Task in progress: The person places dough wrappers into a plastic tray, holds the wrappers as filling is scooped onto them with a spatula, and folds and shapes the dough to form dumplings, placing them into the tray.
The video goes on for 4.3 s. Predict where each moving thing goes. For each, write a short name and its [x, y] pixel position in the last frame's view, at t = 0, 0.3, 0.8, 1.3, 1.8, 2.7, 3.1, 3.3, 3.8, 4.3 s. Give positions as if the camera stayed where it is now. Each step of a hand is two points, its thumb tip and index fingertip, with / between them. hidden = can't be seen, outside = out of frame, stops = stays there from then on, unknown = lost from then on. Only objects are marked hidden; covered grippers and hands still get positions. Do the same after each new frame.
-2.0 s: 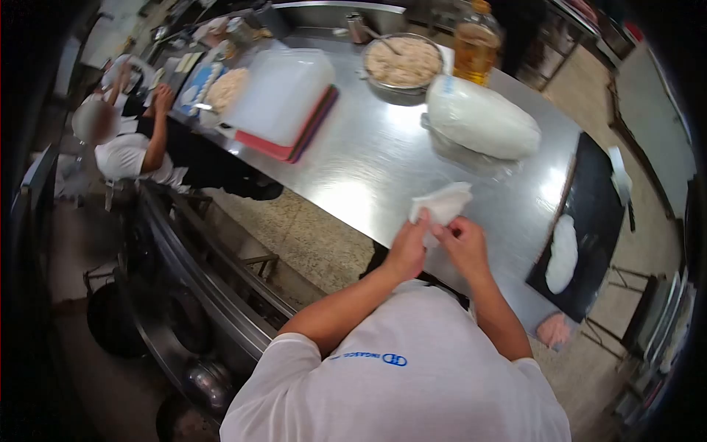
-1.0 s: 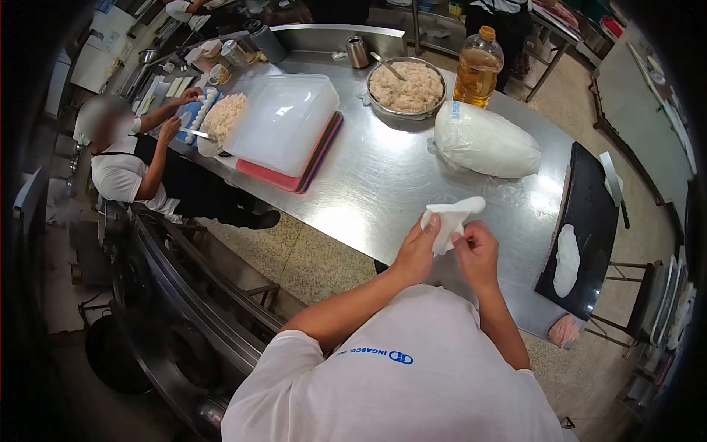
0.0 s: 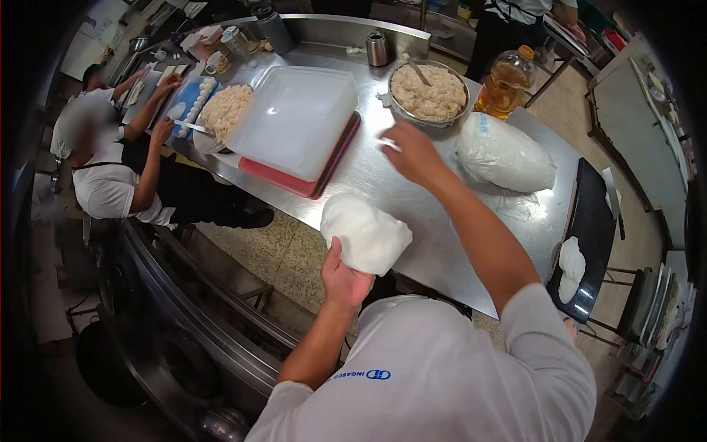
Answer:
stack of white dough wrappers: [366, 233] [337, 261] [303, 248] [253, 110] [277, 114] stops
clear plastic tray: [294, 119] [293, 120] [261, 68] [439, 133] [500, 236] [435, 229] [440, 220] [437, 217] [446, 211] [446, 211]
plastic-wrapped white dough: [505, 154] [505, 154] [505, 154] [505, 154] [505, 154] [509, 157] [531, 166] stops
left hand: [332, 236]/[354, 218] [298, 272]/[315, 251] [261, 262]/[276, 237] [241, 131]/[252, 116] [457, 189]/[460, 187] [394, 227]/[396, 206] [394, 214]/[393, 198] [392, 205]/[388, 188] [526, 252]/[531, 249] [539, 276]/[541, 271]
right hand: [384, 149]/[384, 138] [311, 155]/[312, 149] [277, 104]/[279, 88] [485, 219]/[492, 207] [530, 320]/[533, 311] [482, 155]/[476, 137] [507, 164]/[503, 145] [506, 168]/[508, 150] [575, 290]/[578, 290] [580, 271]/[586, 268]

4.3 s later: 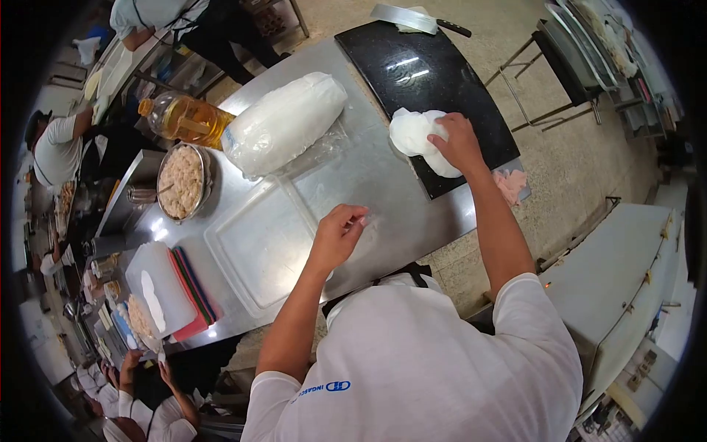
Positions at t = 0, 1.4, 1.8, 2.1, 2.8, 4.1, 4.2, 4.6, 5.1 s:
pile of round white dough wrappers: [426, 141] [423, 146] [259, 269] [268, 276] [286, 269] [277, 274] stops
white dumpling wrapper: hidden hidden hidden hidden hidden [257, 263] [250, 270] [211, 282] [238, 262]
left hand: [364, 221]/[366, 210] [412, 161]/[387, 131] [244, 291]/[220, 274] [258, 296]/[245, 287] [275, 272]/[271, 271] [245, 266]/[241, 258] [234, 268]/[228, 259] [199, 280]/[196, 272] [221, 274]/[223, 260]
right hand: [435, 135]/[440, 123] [454, 161]/[432, 141] [273, 273]/[266, 255] [291, 276]/[287, 262] [304, 295]/[302, 286] [294, 292]/[278, 272] [294, 292]/[278, 272] [274, 289]/[267, 270] [239, 252]/[233, 243]

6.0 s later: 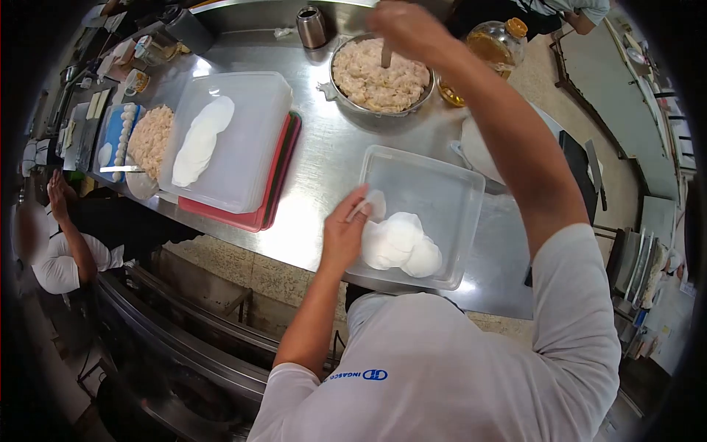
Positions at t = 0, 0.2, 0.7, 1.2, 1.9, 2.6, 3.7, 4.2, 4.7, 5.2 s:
flat metal spatula: [387, 51] [421, 79] [414, 91] [412, 104] [403, 130] [412, 114] [400, 111] [403, 122] [402, 118] [410, 102]
white dumpling wrapper: [373, 206] [355, 172] [371, 130] [374, 125] [365, 126] [375, 128] [366, 123] [362, 133] [354, 124] [353, 127]
left hand: [365, 205]/[365, 188] [334, 164]/[347, 156] [350, 118]/[361, 114] [352, 111]/[362, 105] [339, 114]/[355, 109] [349, 113]/[364, 109] [340, 109]/[356, 104] [331, 121]/[358, 115] [320, 114]/[350, 106] [321, 117]/[345, 109]
right hand: [383, 26]/[376, 27] [460, 80]/[455, 78] [459, 104]/[453, 99] [455, 112]/[446, 108] [444, 140]/[435, 133] [447, 119]/[437, 115] [434, 117]/[426, 114] [450, 133]/[440, 124] [447, 120]/[436, 115] [446, 110]/[438, 105]

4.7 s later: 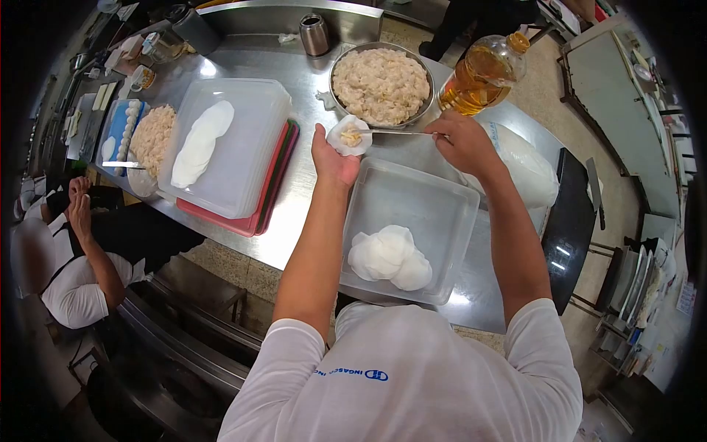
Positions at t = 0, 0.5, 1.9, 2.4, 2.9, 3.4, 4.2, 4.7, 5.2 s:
flat metal spatula: [398, 133] [406, 117] [421, 176] [435, 137] stops
white dumpling wrapper: [350, 136] [349, 139] [369, 172] [353, 212] [421, 318] [463, 388] [449, 397] [400, 377] [428, 368]
left hand: [317, 124]/[347, 117] [317, 128]/[342, 121] [336, 154]/[374, 150] [300, 200]/[353, 186] [424, 376]/[442, 296] [474, 406]/[494, 387] [464, 408]/[472, 398] [408, 401]/[416, 386] [432, 388]/[444, 379]
right hand: [442, 137]/[430, 131] [441, 127]/[433, 121] [466, 193]/[459, 184] [399, 193]/[404, 184] [446, 346]/[475, 323] [488, 392]/[499, 394] [476, 402]/[483, 407] [420, 395]/[427, 402] [442, 384]/[447, 389]

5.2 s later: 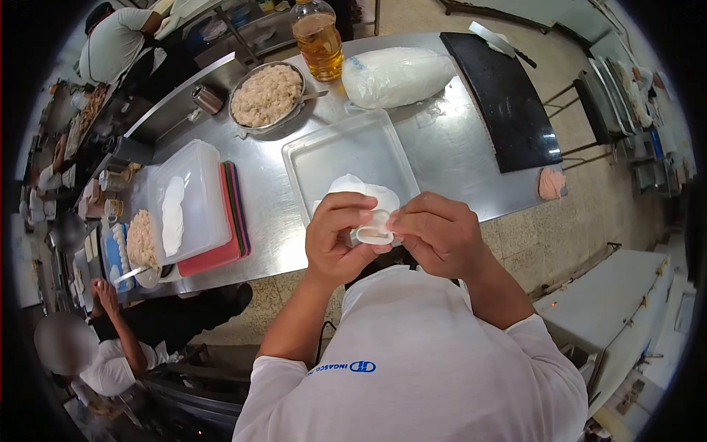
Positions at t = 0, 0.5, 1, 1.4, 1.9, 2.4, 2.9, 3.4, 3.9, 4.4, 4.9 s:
white dumpling wrapper: [374, 228] [473, 194] [491, 179] [454, 185] [382, 185] [377, 124] stops
left hand: [391, 243]/[379, 215] [483, 201]/[480, 183] [499, 191]/[499, 162] [456, 181]/[437, 152] [369, 182]/[370, 161] [341, 204]/[328, 183] [339, 206]/[337, 196] [339, 207]/[341, 201] [337, 203]/[338, 198] [336, 155]/[340, 146] [345, 188]/[360, 169]
right hand: [399, 233]/[393, 224] [498, 193]/[502, 183] [513, 184]/[517, 178] [473, 197]/[464, 163] [388, 191]/[379, 173] [381, 127]/[375, 115] [366, 158]/[361, 145] [377, 224]/[371, 215] [379, 232]/[374, 226] [378, 232]/[375, 227] [322, 121]/[324, 117]

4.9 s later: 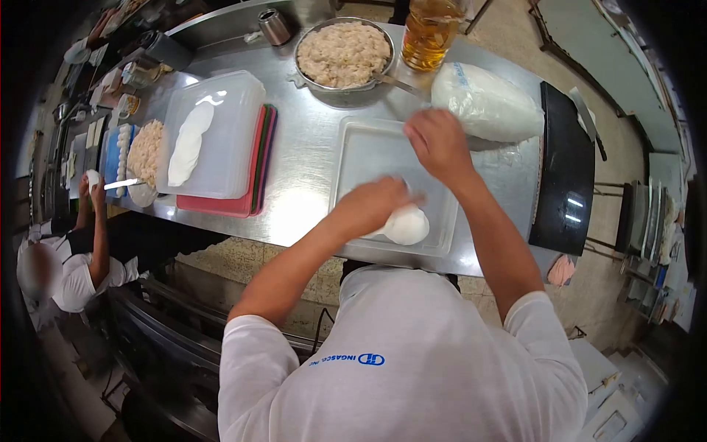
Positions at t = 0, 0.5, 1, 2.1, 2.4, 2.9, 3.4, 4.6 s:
flat metal spatula: [400, 85] [385, 65] [377, 74] [366, 64] [354, 97] [351, 105] [354, 91] [367, 72]
white dumpling wrapper: [402, 189] [311, 128] [324, 126] [314, 100] [328, 103] [327, 117] [319, 117] [318, 111]
left hand: [395, 207]/[420, 197] [288, 120]/[303, 114] [320, 125]/[323, 120] [288, 90]/[306, 86] [298, 95]/[325, 88] [294, 105]/[328, 99] [285, 111]/[316, 101] [294, 102]/[310, 96]
right hand: [408, 131]/[412, 126] [420, 59]/[418, 62] [407, 76]/[397, 74] [394, 68]/[384, 64] [402, 102]/[385, 96] [397, 111]/[383, 104] [395, 95]/[384, 91] [399, 63]/[389, 65]

